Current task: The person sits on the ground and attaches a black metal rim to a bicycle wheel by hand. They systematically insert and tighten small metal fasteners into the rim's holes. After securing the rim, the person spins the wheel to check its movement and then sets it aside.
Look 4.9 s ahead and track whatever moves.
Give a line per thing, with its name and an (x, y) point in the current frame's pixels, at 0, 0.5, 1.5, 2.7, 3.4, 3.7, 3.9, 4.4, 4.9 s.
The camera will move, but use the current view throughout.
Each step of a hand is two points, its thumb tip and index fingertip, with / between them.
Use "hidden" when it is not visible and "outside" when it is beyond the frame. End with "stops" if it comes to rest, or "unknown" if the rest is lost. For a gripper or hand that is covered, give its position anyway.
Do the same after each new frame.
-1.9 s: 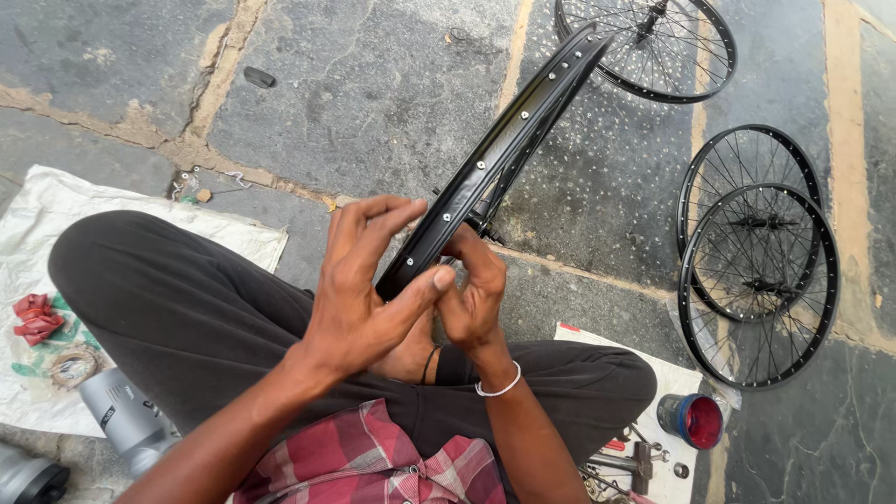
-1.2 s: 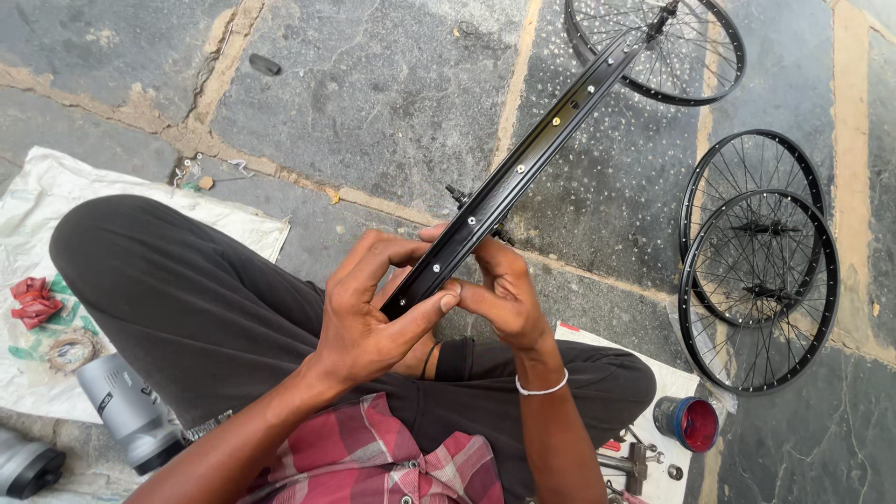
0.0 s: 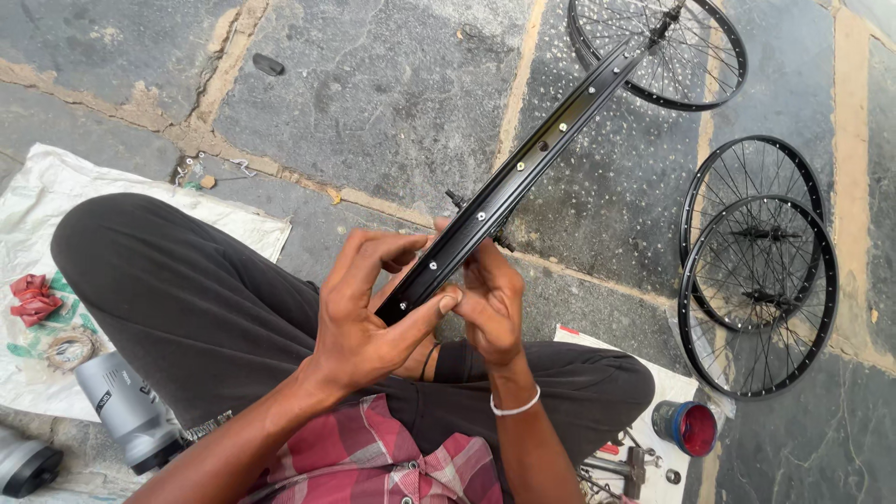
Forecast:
black spoked bicycle wheel: (497, 193) (502, 192) (486, 191) (506, 195) (497, 204) (496, 201) (503, 192) (530, 212) (522, 243)
small round metal spoke wrench: hidden hidden hidden hidden hidden hidden hidden (578, 321) (625, 239)
left hand: (446, 295)/(427, 241) (449, 305)/(431, 247) (426, 307)/(404, 262) (455, 297)/(453, 240) (447, 307)/(423, 240) (446, 310)/(445, 245) (473, 289)/(460, 224) (514, 278)/(494, 236) (573, 273)/(530, 233)
right hand: (454, 287)/(450, 233) (439, 274)/(437, 239) (438, 299)/(435, 253) (471, 267)/(485, 240) (432, 265)/(457, 250) (417, 301)/(440, 272) (432, 292)/(452, 269) (585, 331)/(581, 321) (647, 237)/(627, 233)

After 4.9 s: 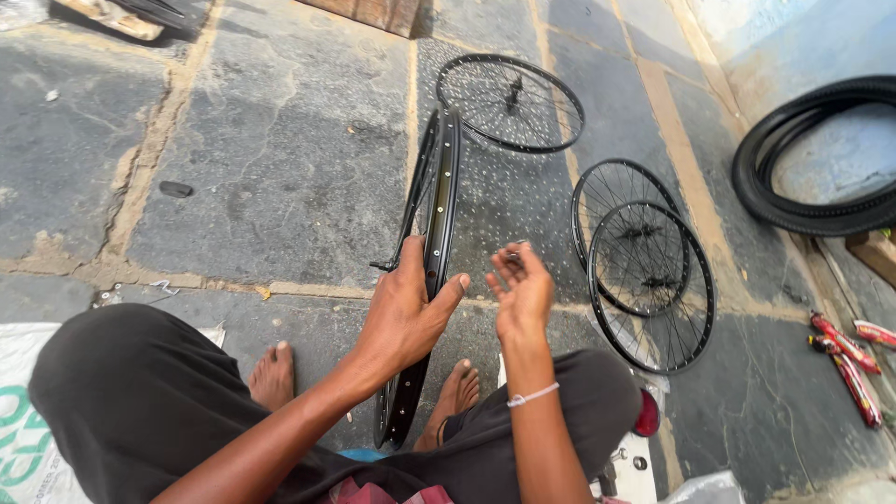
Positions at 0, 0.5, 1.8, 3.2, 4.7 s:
black spoked bicycle wheel: (423, 266) (433, 315) (446, 292) (429, 298) (420, 265)
small round metal spoke wrench: (512, 256) (478, 286) hidden (468, 278) (465, 281)
left hand: (464, 278)/(429, 258) (394, 325)/(388, 289) (424, 278)/(397, 292) (394, 276)/(387, 300) (388, 217)/(378, 237)
right hand: (527, 251)/(513, 252) (482, 274)/(469, 275) (494, 279)/(479, 276) (483, 276)/(469, 279) (481, 270)/(467, 274)

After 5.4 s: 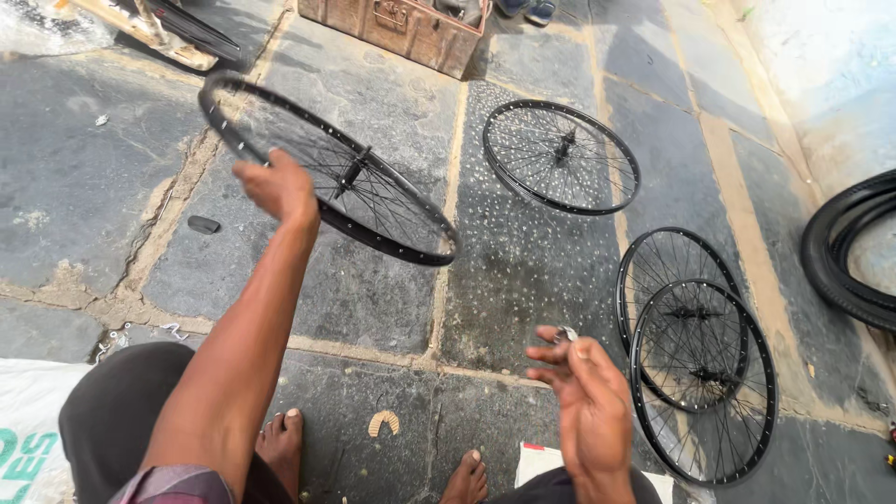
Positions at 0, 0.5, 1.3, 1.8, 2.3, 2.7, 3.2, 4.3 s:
black spoked bicycle wheel: (343, 171) (317, 184) (404, 151) (404, 151) (404, 151) (404, 151) (404, 151) hidden
black spoked bicycle wheel: (563, 154) (563, 154) (563, 154) (563, 154) (563, 154) (552, 151) (556, 163) (512, 231)
small round metal spoke wrench: (564, 337) (532, 443) (557, 409) hidden hidden hidden hidden hidden
left hand: (278, 157)/(262, 161) (301, 253)/(293, 281) (390, 345)/(409, 319) (395, 290)/(397, 273) (484, 231)/(497, 208) (515, 228)/(513, 202) (487, 288)/(470, 278) (397, 300)/(385, 309)
right hand: (580, 346)/(559, 352) (547, 451)/(530, 461) (561, 414)/(548, 422) (538, 412)/(524, 419) (498, 448)/(486, 461) (489, 459)/(478, 472) (492, 452)/(481, 463) outside

